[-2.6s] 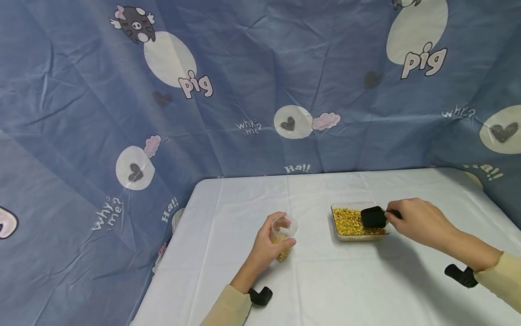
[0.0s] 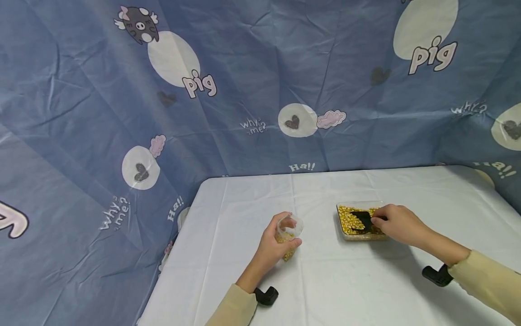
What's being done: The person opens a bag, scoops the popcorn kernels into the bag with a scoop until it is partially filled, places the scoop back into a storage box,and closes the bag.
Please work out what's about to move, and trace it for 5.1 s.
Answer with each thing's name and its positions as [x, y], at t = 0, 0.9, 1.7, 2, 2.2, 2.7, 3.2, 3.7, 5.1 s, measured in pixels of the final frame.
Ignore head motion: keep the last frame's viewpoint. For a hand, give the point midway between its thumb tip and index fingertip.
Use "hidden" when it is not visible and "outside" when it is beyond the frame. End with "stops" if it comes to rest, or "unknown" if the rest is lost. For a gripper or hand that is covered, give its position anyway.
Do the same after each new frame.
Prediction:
black plastic scoop: [365, 220] [371, 219] [376, 217] [375, 216] [373, 215] [365, 213] [353, 214] [342, 217] [312, 228]
right hand: [367, 224] [381, 222] [389, 221] [387, 220] [384, 220] [377, 219] [364, 218] [355, 222] [323, 229]

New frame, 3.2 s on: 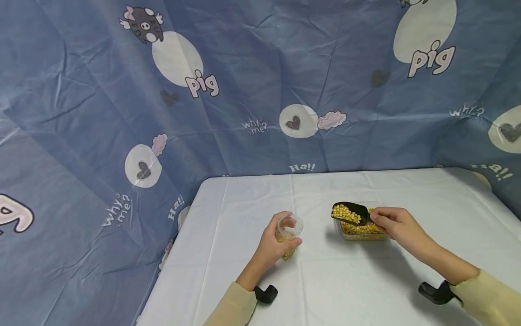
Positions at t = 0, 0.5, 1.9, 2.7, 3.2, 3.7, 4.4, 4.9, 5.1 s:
black plastic scoop: [353, 214] [342, 216] [313, 227] [307, 228] [303, 226] [296, 226] [300, 225] [308, 222] [314, 219]
right hand: [364, 217] [355, 222] [323, 228] [315, 227] [308, 220] [294, 221] [303, 220] [315, 217] [320, 214]

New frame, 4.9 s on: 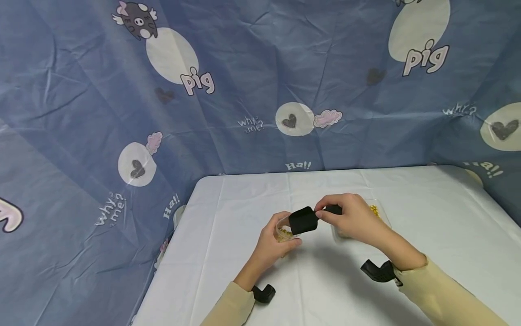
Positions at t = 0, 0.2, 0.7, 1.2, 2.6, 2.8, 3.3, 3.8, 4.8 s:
black plastic scoop: [304, 220] [310, 217] [329, 209] [353, 207] [380, 217] [381, 217] [374, 217] [370, 218] [365, 218]
right hand: [311, 214] [316, 212] [335, 205] [357, 203] [380, 215] [377, 212] [376, 212] [376, 214] [370, 212]

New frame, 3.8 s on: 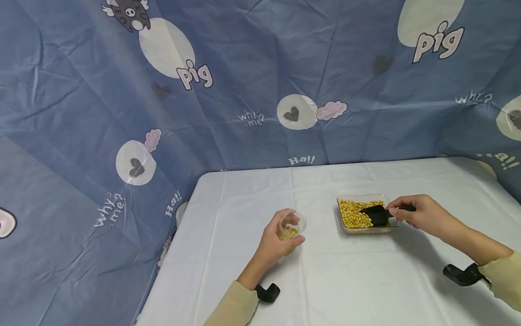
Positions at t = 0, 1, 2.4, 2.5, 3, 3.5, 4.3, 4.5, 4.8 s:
black plastic scoop: [377, 215] [372, 214] [372, 210] [372, 210] [371, 206] [368, 204] [349, 207] [344, 209] [337, 210]
right hand: [383, 211] [377, 209] [383, 211] [384, 211] [384, 208] [380, 207] [362, 208] [357, 209] [349, 209]

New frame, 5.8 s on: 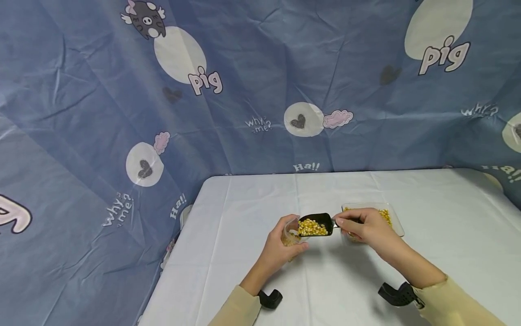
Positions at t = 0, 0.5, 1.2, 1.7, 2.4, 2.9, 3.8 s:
black plastic scoop: [317, 225] [310, 226] [305, 228] [307, 225] [328, 211] [355, 197] [389, 208]
right hand: [329, 220] [318, 219] [307, 225] [312, 221] [337, 207] [364, 195] [391, 203]

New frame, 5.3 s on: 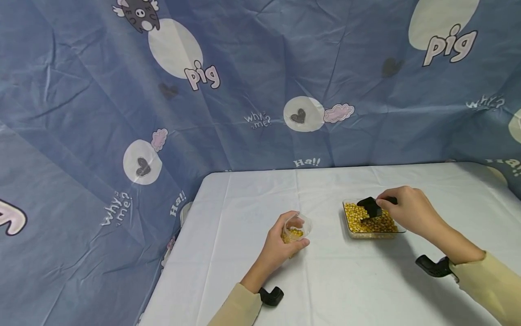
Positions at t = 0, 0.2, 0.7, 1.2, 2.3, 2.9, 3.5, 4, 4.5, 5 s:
black plastic scoop: [371, 207] [370, 208] [368, 213] [366, 214] [375, 209] [375, 207] [369, 207] [360, 207] [347, 208] [331, 215]
right hand: [371, 200] [371, 202] [374, 208] [371, 212] [386, 211] [387, 211] [383, 209] [374, 210] [361, 212] [345, 216]

